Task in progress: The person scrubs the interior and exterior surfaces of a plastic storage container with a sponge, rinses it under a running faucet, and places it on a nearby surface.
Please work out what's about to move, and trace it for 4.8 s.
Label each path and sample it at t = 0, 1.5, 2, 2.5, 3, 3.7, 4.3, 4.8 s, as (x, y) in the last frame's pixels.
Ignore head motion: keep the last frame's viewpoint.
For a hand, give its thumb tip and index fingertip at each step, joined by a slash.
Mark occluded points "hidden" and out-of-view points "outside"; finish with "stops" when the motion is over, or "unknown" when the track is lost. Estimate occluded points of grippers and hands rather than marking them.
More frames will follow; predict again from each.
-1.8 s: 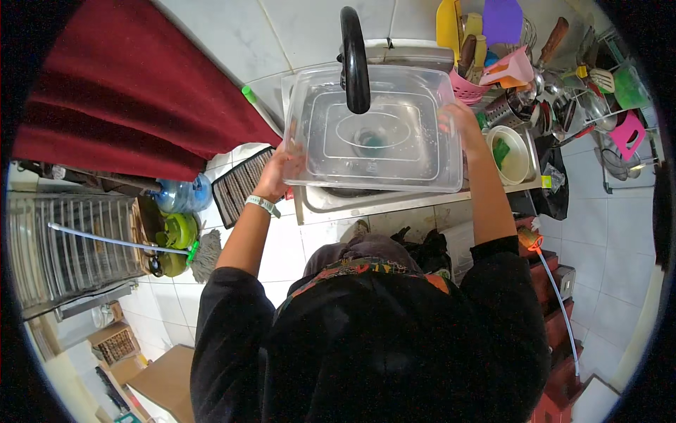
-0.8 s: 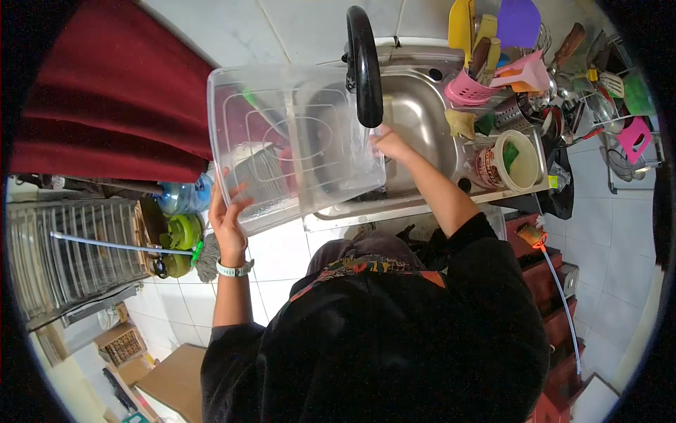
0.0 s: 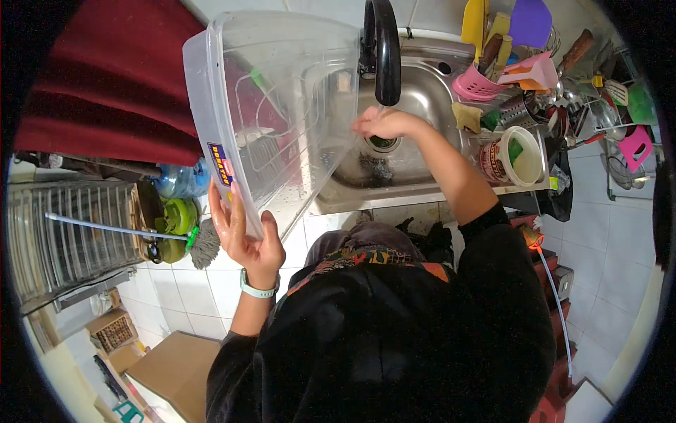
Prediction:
clear plastic storage container: (269, 122) (295, 129) (390, 151) (383, 139) (408, 167) (399, 144) (400, 157) (401, 134)
left hand: (260, 212)/(232, 183) (251, 170)/(240, 139) (399, 148)/(364, 149) (405, 108)/(392, 127) (398, 151)/(374, 147) (389, 106)/(363, 119) (385, 134)/(358, 136) (401, 106)/(367, 114)
right hand: (354, 130)/(357, 132) (383, 153)/(390, 144) (438, 121)/(436, 115) (422, 76)/(410, 76) (360, 96)/(355, 111) (414, 66)/(411, 92) (352, 101)/(351, 108) (428, 59)/(427, 80)

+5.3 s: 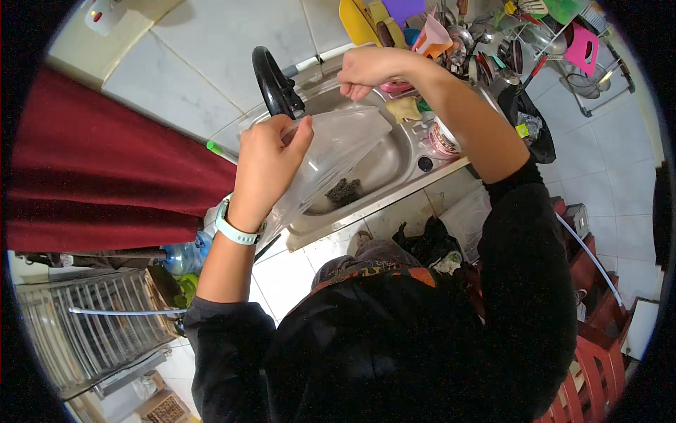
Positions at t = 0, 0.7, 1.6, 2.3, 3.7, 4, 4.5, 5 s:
clear plastic storage container: (320, 157) (320, 171) (288, 186) (339, 170) (335, 149) (297, 162) (310, 172) (305, 173)
left hand: (311, 123)/(291, 141) (304, 170)/(291, 177) (290, 248)/(269, 246) (242, 212)/(253, 195) (267, 186)/(271, 182) (249, 211)/(247, 206) (265, 222)/(259, 212) (267, 221)/(254, 212)
right hand: (336, 81)/(343, 92) (310, 135)/(326, 156) (361, 159)/(358, 159) (436, 142)/(437, 140) (418, 141)/(424, 136) (366, 129)/(370, 114) (269, 159)/(263, 139) (262, 143)/(259, 130)

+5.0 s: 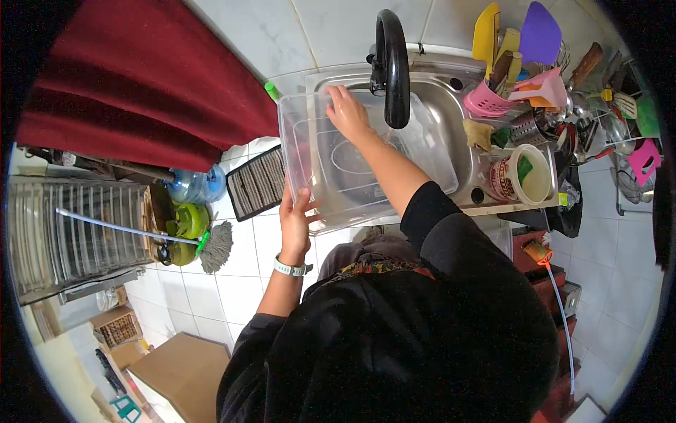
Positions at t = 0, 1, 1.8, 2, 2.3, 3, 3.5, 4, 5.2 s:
clear plastic storage container: (364, 157) (364, 162) (344, 159) (342, 159) (333, 155) (393, 140) (395, 143) (398, 174) (410, 156)
left hand: (307, 191)/(294, 175) (307, 197)/(294, 181) (303, 201)/(284, 184) (298, 205)/(278, 185) (282, 199)/(262, 177) (320, 155)/(317, 135) (316, 156)/(317, 132) (310, 190)/(315, 165) (312, 188)/(311, 162)
right hand: (325, 105)/(327, 91) (366, 118)/(363, 122) (374, 130)/(366, 138) (383, 146)/(378, 153) (412, 133)/(419, 128) (466, 153)/(461, 150) (467, 164)/(465, 156) (471, 191)/(468, 181) (501, 164)/(497, 151)

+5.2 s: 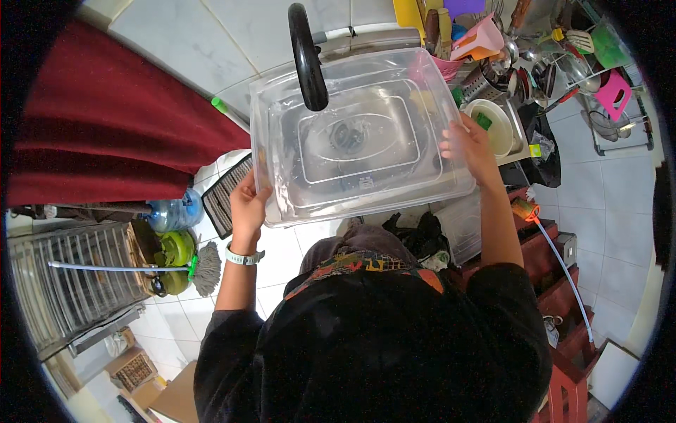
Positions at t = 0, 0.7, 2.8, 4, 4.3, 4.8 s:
clear plastic storage container: (357, 137) (353, 130) (307, 159) (252, 154) (260, 161) (237, 170)
left hand: (270, 189)/(265, 165) (266, 189)/(254, 164) (229, 222)/(216, 183) (163, 122)/(165, 94) (159, 93)/(162, 75) (80, 144)/(108, 87)
right hand: (454, 125)/(449, 113) (455, 113)/(450, 99) (397, 145)/(398, 130) (347, 166)/(334, 187) (349, 175)/(334, 189) (330, 185)/(320, 193)

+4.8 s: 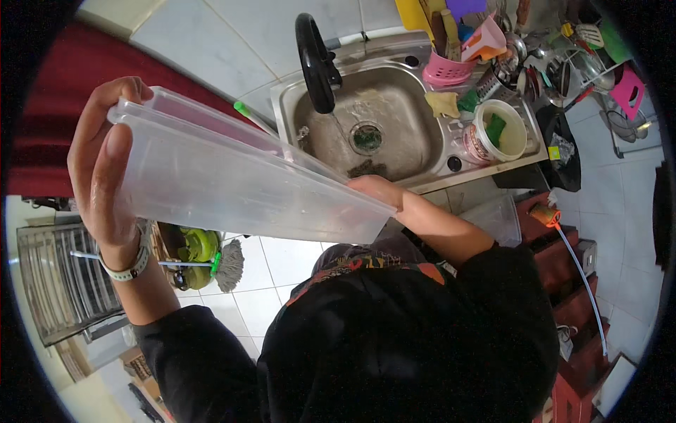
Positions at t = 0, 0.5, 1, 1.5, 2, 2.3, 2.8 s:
clear plastic storage container: (248, 174) (222, 180) (195, 267) (388, 313) (437, 411) (435, 419) (435, 419)
left hand: (105, 159)/(125, 110) (71, 186)/(103, 117) (74, 325)/(66, 270) (198, 266)/(236, 237) (413, 349)/(434, 344) (395, 317)/(412, 310) (375, 227)/(379, 229)
right hand: (343, 188)/(334, 195) (333, 193)/(321, 200) (333, 234)/(320, 242) (442, 390)/(453, 366) outside outside (455, 279)/(447, 286)

